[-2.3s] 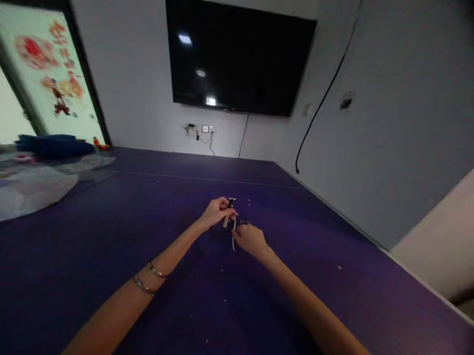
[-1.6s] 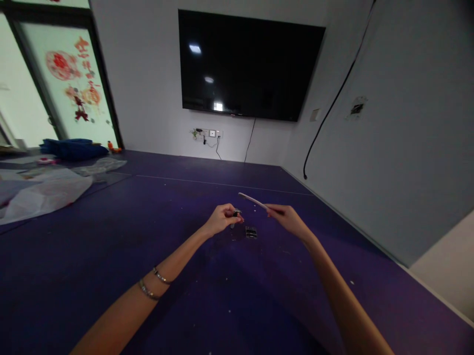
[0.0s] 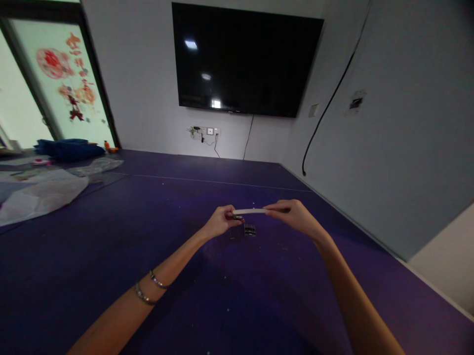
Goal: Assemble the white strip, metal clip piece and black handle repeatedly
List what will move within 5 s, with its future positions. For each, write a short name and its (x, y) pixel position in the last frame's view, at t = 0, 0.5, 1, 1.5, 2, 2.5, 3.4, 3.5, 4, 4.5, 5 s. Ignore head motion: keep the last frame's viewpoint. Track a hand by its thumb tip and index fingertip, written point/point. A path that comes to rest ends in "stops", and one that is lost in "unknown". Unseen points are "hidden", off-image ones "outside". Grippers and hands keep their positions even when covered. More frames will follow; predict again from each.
white toothbrush: (261, 211) (259, 214) (265, 211) (265, 211) (263, 215) (268, 219) (265, 217) (265, 212) (264, 212) (269, 204) (269, 202)
left hand: (244, 225)/(236, 219) (244, 225)/(237, 219) (246, 223)/(238, 219) (245, 224)/(238, 220) (244, 225)/(239, 219) (245, 225)/(240, 220) (246, 226)/(240, 221) (246, 226)/(240, 221) (246, 226)/(239, 222) (246, 226)/(238, 221) (239, 214)/(235, 214)
right hand: (268, 212)/(263, 210) (268, 215)/(263, 212) (271, 214)/(265, 211) (272, 214)/(266, 211) (273, 217)/(267, 214) (274, 221)/(268, 218) (272, 217)/(266, 214) (272, 216)/(266, 212) (271, 215)/(265, 212) (275, 208)/(269, 203) (269, 207)/(269, 203)

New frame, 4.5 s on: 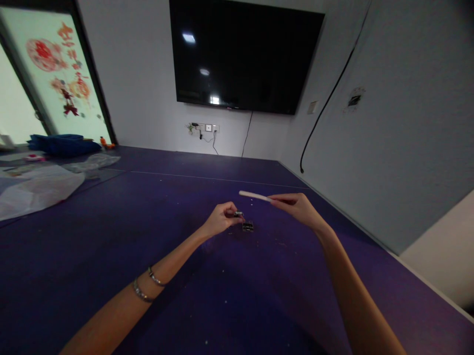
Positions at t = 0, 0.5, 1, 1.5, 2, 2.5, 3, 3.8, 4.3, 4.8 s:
white toothbrush: (267, 199) (268, 197) (249, 223) (250, 229) (253, 226) (250, 234) (248, 239) (249, 235) (253, 232) (249, 235)
left hand: (244, 222)/(236, 217) (238, 210)/(233, 209) (233, 207)/(236, 209) (233, 209)/(237, 211) (236, 212)/(239, 213) (242, 216)/(241, 216) (244, 218)/(241, 216) (243, 218)/(243, 216) (243, 216)/(243, 216) (241, 213)/(242, 214)
right hand: (273, 203)/(267, 199) (267, 203)/(267, 199) (253, 236)/(250, 220) (253, 244)/(251, 225) (251, 242)/(251, 224) (251, 247)/(251, 228) (249, 250)/(250, 232) (249, 251)/(250, 231) (251, 251)/(252, 230) (248, 252)/(250, 233)

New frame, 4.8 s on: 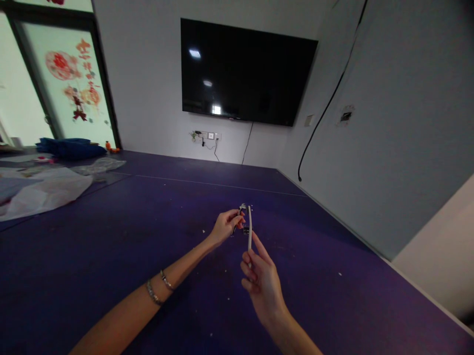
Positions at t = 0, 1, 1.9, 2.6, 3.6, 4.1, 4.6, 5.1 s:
white toothbrush: (250, 236) (285, 207) (258, 215) (260, 218) (263, 219) (261, 204) (246, 218) (264, 201)
black razor handle with metal tip: (239, 216) (229, 211) (232, 217) (238, 222) (240, 222) (235, 217) stops
left hand: (243, 216)/(244, 217) (237, 212)/(236, 215) (240, 217)/(235, 224) (244, 220)/(239, 230) (245, 220)/(240, 231) (243, 216)/(238, 223) (240, 216)/(237, 223) (243, 219)/(241, 224)
right hand: (250, 250)/(251, 234) (279, 204)/(280, 224) (259, 211)/(267, 229) (264, 212)/(267, 229) (266, 214)/(268, 229) (262, 207)/(259, 213) (247, 218)/(243, 223) (267, 204)/(260, 211)

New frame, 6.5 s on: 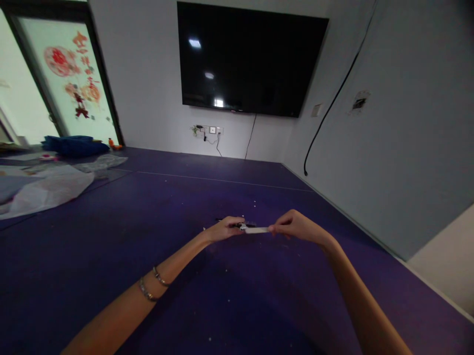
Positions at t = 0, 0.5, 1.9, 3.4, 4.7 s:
white toothbrush: (267, 230) (267, 206) (244, 228) (248, 231) (246, 211)
black razor handle with metal tip: (236, 226) (233, 213) (236, 212) (237, 215) (233, 219)
left hand: (247, 231)/(240, 234) (241, 213)/(236, 219) (243, 214)/(242, 218) (245, 215)/(241, 221) (238, 219)/(240, 223)
right hand: (270, 228)/(277, 238) (270, 210)/(267, 218) (243, 223)/(244, 233) (248, 225)/(248, 235) (246, 208)/(249, 216)

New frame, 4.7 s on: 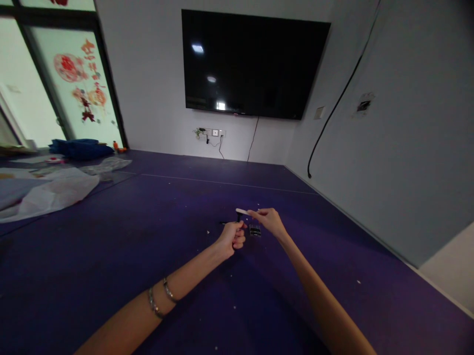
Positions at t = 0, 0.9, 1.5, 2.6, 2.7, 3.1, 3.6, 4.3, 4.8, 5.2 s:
white toothbrush: (250, 214) (254, 216) (254, 216) (258, 215) (255, 216) (265, 210) (267, 211) (267, 215) (270, 205) (271, 219)
black razor handle with metal tip: (238, 223) (240, 224) (240, 225) (240, 223) (240, 224) (243, 221) (241, 221) (242, 221) (237, 216) (225, 201)
left hand: (242, 222)/(244, 226) (243, 224)/(245, 230) (243, 225)/(245, 230) (245, 223)/(246, 229) (245, 223)/(246, 229) (251, 222)/(247, 229) (249, 222)/(242, 230) (247, 221)/(243, 231) (243, 215)/(239, 225) (232, 199)/(229, 209)
right hand: (251, 211)/(254, 219) (255, 213)/(258, 223) (255, 213)/(259, 222) (256, 213)/(259, 222) (256, 213)/(260, 223) (264, 207)/(265, 218) (265, 211)/(261, 217) (265, 212)/(263, 218) (269, 207)/(265, 211) (264, 209)/(262, 217)

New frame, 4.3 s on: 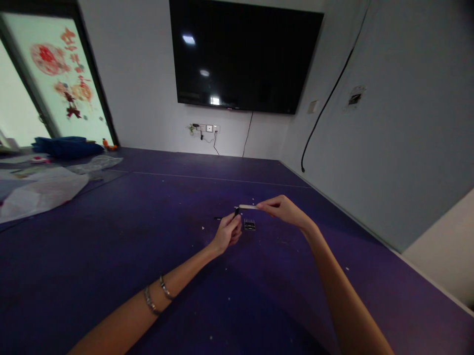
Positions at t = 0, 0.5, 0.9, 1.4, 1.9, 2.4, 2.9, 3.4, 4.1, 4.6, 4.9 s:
white toothbrush: (258, 208) (261, 198) (263, 212) (241, 240) stops
black razor handle with metal tip: (236, 216) (230, 211) (218, 196) (222, 198) (224, 201) (226, 203) (226, 205) (227, 205) (235, 213) (239, 218) (239, 218)
dark razor blade cartridge: (250, 224) (250, 224) (250, 224) (250, 224) (250, 224) (250, 224) (247, 223) (251, 213) (247, 205) (242, 204) (241, 204)
left hand: (241, 216)/(237, 225) (237, 210)/(233, 220) (225, 195)/(222, 204) (228, 197)/(225, 207) (230, 199)/(226, 210) (232, 204)/(228, 214) (232, 205)/(228, 215) (233, 206)/(229, 216) (239, 216)/(242, 216) (245, 222)/(244, 221) (245, 222)/(244, 222)
right hand: (259, 206)/(257, 212) (262, 201)/(258, 205) (257, 203)/(256, 211) (243, 230)/(245, 234) (243, 224)/(249, 231) (253, 224)/(251, 223) (252, 224)/(250, 224) (256, 215)/(253, 215) (254, 206)/(250, 204) (249, 207)/(246, 204) (249, 207)/(246, 205)

